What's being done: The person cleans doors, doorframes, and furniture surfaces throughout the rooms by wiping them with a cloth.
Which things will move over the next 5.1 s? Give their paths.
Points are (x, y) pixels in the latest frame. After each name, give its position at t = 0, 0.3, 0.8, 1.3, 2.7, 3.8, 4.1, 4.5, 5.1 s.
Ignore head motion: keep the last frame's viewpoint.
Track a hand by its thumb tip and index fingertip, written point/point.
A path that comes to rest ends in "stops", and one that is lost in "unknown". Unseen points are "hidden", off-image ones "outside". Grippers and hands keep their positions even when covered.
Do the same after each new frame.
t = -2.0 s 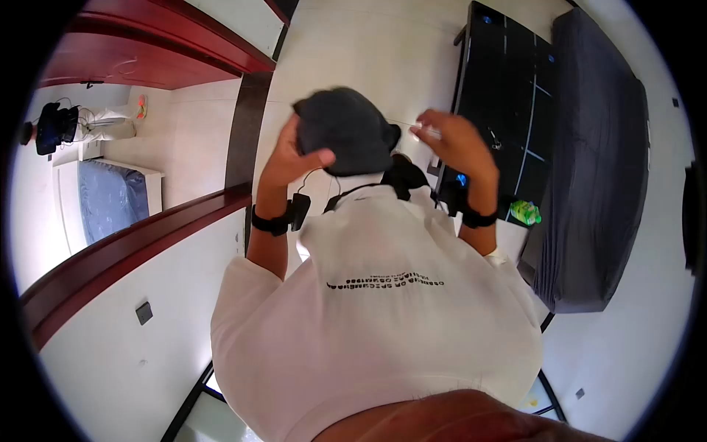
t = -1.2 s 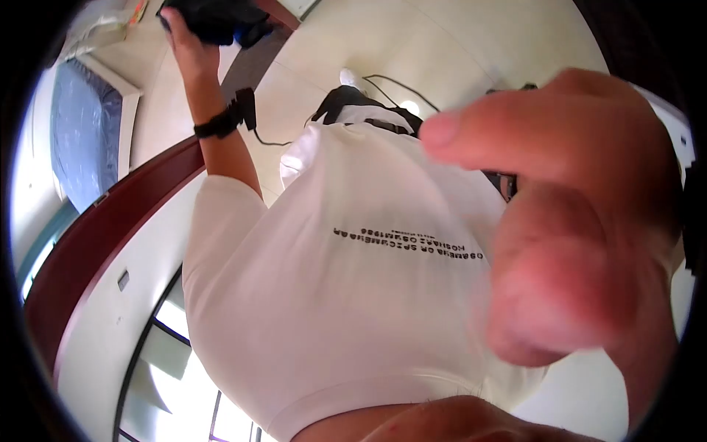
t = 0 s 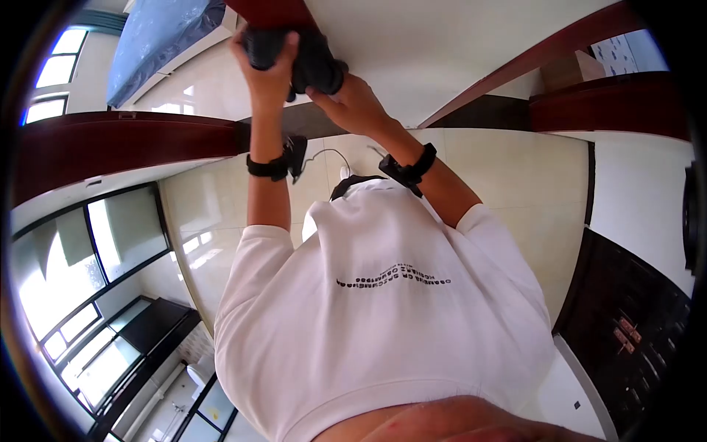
gray and blue cleaning cloth: (296, 59) (309, 81) (273, 27) (330, 94) (291, 68) (252, 175) (216, 150) (109, 146) (170, 116)
left hand: (303, 40)/(255, 28) (316, 67)/(286, 49) (301, 7)/outside (341, 88)/(315, 63) (264, 122)/(254, 83) (229, 217)/(246, 201) (214, 185)/(212, 173) (113, 182)/(110, 175) (169, 132)/(170, 137)
right hand: (314, 95)/(319, 79) (317, 110)/(322, 95) (286, 83)/(294, 74) (336, 122)/(341, 110) (276, 90)/(277, 78) (254, 119)/(246, 126) (220, 123)/(207, 118) (107, 128)/(94, 121) (170, 108)/(154, 94)

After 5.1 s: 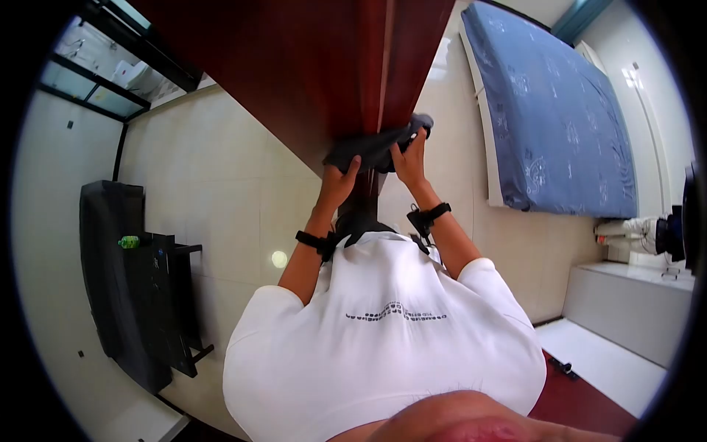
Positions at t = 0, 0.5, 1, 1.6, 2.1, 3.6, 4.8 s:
gray and blue cleaning cloth: (376, 147) (360, 3) (349, 20) (367, 118) (401, 52) (319, 29) (304, 127)
left hand: (356, 151)/(351, 146) (238, 8)/outside outside (309, 96)/(313, 67) (375, 36)/(370, 3) (275, 40)/(267, 14) (287, 125)/(275, 107)
right hand: (387, 142)/(411, 120) outside (401, 99)/(400, 68) (392, 140)/(392, 119) (424, 103)/(430, 82) (378, 24)/outside (309, 147)/(306, 132)

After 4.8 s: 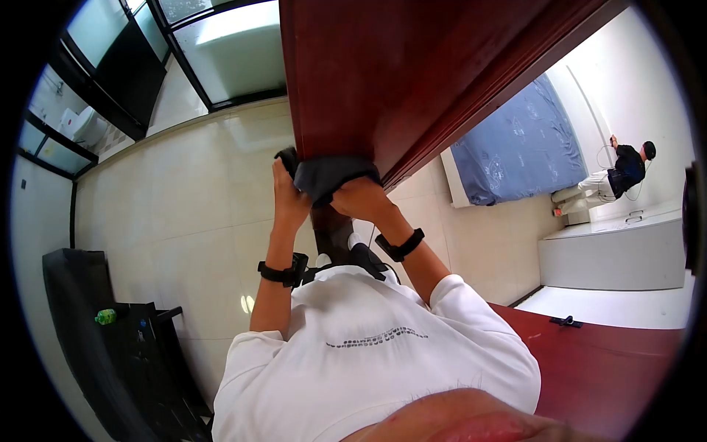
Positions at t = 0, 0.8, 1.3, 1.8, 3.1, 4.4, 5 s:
gray and blue cleaning cloth: (329, 175) (341, 146) (360, 102) (342, 256) outside outside outside
left hand: (311, 174)/(293, 155) (322, 156)/(331, 134) (339, 105)/(365, 69) (338, 208)/(354, 198) outside (388, 424)/(404, 430) (423, 430)/(467, 440)
right hand: (337, 194)/(328, 178) (350, 161)/(348, 139) (370, 139)/(375, 109) (339, 280)/(350, 261) outside outside outside

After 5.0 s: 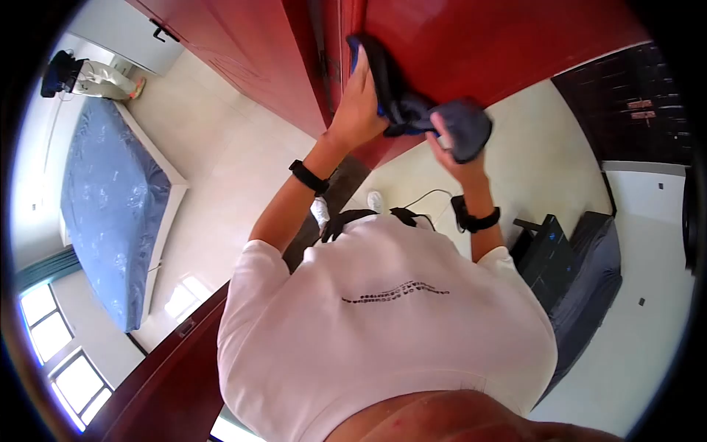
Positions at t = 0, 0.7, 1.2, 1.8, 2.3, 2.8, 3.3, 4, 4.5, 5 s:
gray and blue cleaning cloth: (418, 108) (411, 132) (453, 63) (442, 112) (464, 96) (490, 109) (502, 95) (643, 64) (518, 32) (471, 75)
left hand: (388, 99)/(376, 45) (392, 121)/(403, 120) (466, 86)/(427, 1) (438, 113)/(460, 81) (469, 92)/(494, 84) (503, 83)/(523, 47) (528, 95)/(529, 66) unknown
right hand: (438, 122)/(444, 106) (425, 145)/(438, 135) (461, 118)/(480, 111) (437, 152)/(451, 131) (440, 156)/(444, 138) (453, 171)/(479, 150) (445, 186)/(451, 175) (572, 91)/(608, 81) (495, 135)/(487, 124) (485, 122)/(486, 103)

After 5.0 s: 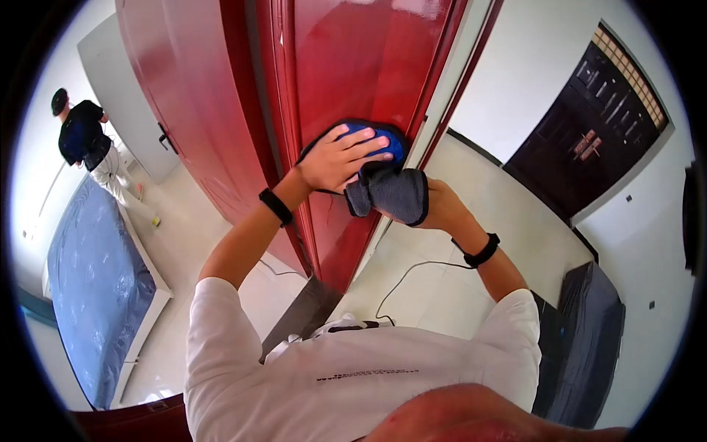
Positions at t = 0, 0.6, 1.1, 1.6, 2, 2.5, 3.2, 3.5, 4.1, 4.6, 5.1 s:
gray and blue cleaning cloth: (376, 171) (357, 136) (351, 240) (342, 232) (358, 224) (354, 204) (337, 202) (312, 178) (288, 139) (296, 196) (302, 180)
left hand: (357, 162)/(384, 145) (339, 123)/(310, 80) (330, 228)/(333, 223) (309, 209)/(310, 208) (345, 229)/(335, 222) (350, 183)/(347, 183) (234, 310)/(234, 290) (151, 326)/(164, 283) (59, 332)/(82, 297) (114, 327)/(145, 284) unknown
right hand: (395, 202)/(390, 188) (395, 175)/(401, 153) (373, 243)/(377, 230) (370, 226)/(378, 223) (362, 235)/(374, 231) (395, 215)/(376, 204) (350, 215)/(343, 200) (306, 198)/(302, 182) (286, 156)/(284, 134) (306, 205)/(296, 198) (298, 203)/(302, 184)

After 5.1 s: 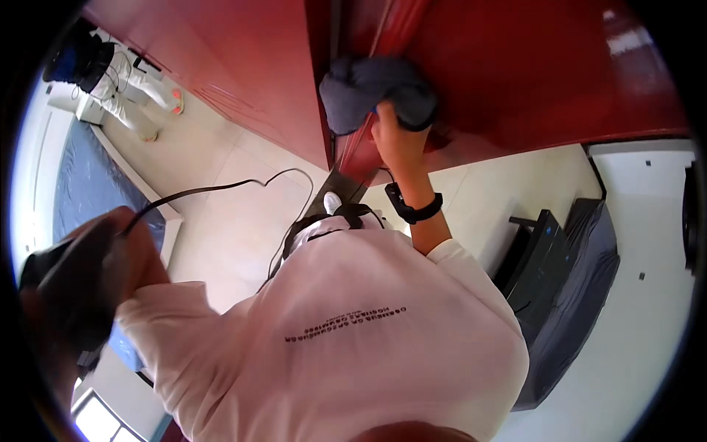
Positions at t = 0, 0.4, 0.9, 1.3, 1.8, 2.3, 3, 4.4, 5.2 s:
gray and blue cleaning cloth: (376, 92) (432, 65) (403, 83) (235, 29) outside (215, 30) (124, 116) (56, 226) (75, 218)
red wooden door with black handle: (232, 61) (232, 61) (232, 61) (236, 48) (242, 13) (223, 27) (174, 69) (118, 157) (119, 179)
right hand: (369, 119)/(379, 98) (398, 92)/(407, 73) (413, 88)/(422, 75) (223, 63)/(236, 18) (212, 21)/(214, 2) (222, 29)/(212, 9) (127, 123)/(121, 115) (56, 235)/(50, 234) (74, 229)/(70, 222)

